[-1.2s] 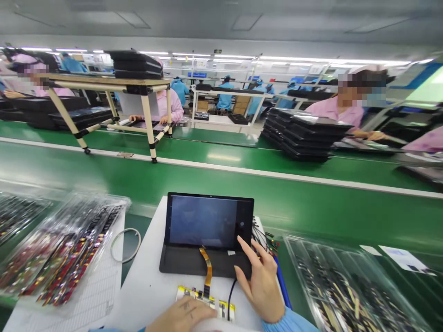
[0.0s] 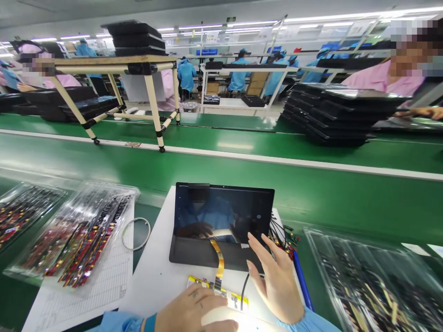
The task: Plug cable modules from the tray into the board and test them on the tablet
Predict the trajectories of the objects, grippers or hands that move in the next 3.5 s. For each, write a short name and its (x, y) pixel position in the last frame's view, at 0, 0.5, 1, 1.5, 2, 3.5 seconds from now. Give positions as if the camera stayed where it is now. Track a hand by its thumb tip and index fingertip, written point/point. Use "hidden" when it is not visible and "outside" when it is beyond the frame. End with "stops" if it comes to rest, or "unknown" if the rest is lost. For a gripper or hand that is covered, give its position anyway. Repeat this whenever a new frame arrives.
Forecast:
white foam block: (239, 322) (241, 327) outside outside (239, 328) outside
left hand: outside/(235, 322) outside/(234, 319) outside/(235, 321) outside/(234, 319) (218, 329)/(234, 317) outside/(240, 328)
right hand: (251, 257)/(252, 238) (244, 260)/(238, 248) (225, 271)/(226, 245) (251, 270)/(248, 243) (244, 273)/(243, 245) (280, 301)/(266, 272)

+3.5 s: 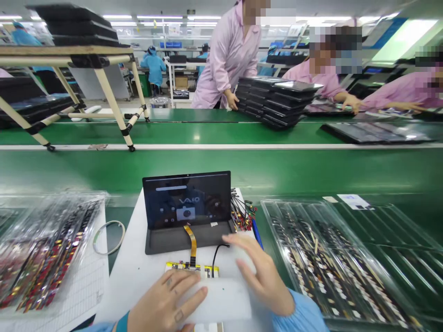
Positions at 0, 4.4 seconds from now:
white foam block: (211, 301) (236, 299)
left hand: (192, 311)/(206, 290) (165, 293)/(173, 299)
right hand: (234, 258)/(223, 239) (272, 299)/(282, 288)

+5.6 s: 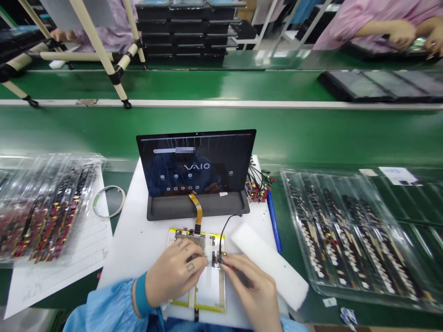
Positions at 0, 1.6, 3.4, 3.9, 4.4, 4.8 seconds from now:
white foam block: (270, 265) (270, 265) (215, 261) (218, 256) (224, 254) (227, 260)
left hand: (201, 261)/(208, 263) (205, 266)/(216, 261) (198, 270)/(214, 248) (202, 264)/(211, 243) (196, 260)/(210, 240) (197, 268)/(211, 244)

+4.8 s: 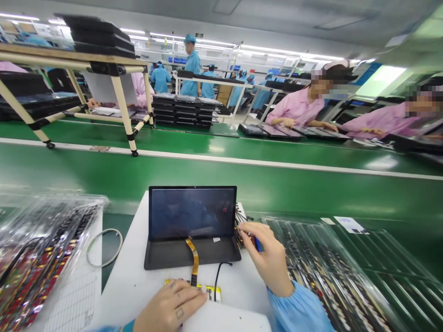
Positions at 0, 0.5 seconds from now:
white foam block: (225, 320) (218, 326)
left hand: (196, 328)/(209, 296) (195, 328)/(209, 308)
right hand: (241, 234)/(237, 224) (235, 266)/(232, 265)

